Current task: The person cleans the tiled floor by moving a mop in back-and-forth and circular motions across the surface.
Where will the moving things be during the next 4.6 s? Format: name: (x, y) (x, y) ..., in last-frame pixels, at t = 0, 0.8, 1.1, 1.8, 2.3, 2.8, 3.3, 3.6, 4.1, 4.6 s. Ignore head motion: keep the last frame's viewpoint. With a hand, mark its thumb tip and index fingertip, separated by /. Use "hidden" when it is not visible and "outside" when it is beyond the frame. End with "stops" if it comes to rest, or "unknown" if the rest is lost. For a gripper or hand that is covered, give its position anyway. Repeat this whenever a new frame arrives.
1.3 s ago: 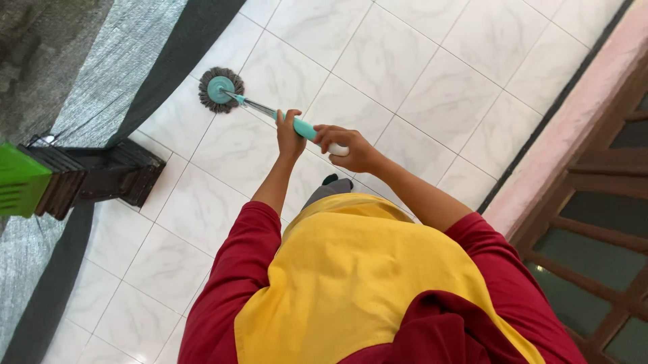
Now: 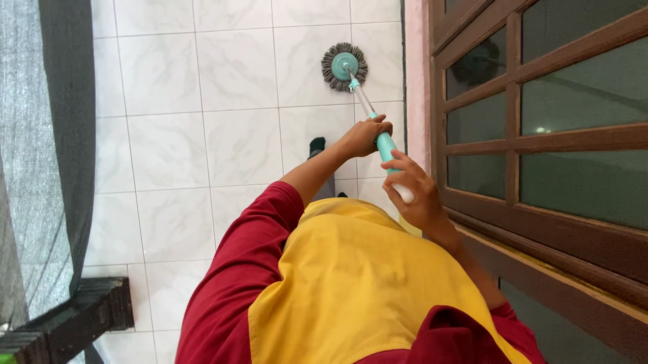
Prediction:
teal spin mop with round gray head: (366, 104) outside outside (417, 116) (354, 140) (238, 224) (292, 229) (383, 234) (439, 257) (431, 133)
left hand: (384, 147)/(387, 135) (345, 67)/(350, 26) (362, 76)/(372, 38) (433, 161)/(438, 152) (372, 167)/(373, 160) (283, 216)/(280, 208) (332, 225)/(328, 208) (403, 248)/(409, 233) (425, 263)/(437, 233) (405, 221)/(410, 188)
right hand: (384, 185)/(389, 182) (371, 27)/(371, 16) (392, 71)/(392, 61) (452, 207)/(460, 198) (382, 229)/(387, 223) (315, 271)/(305, 267) (370, 298)/(365, 293) (435, 345)/(437, 339) (455, 330)/(459, 324) (441, 197)/(446, 191)

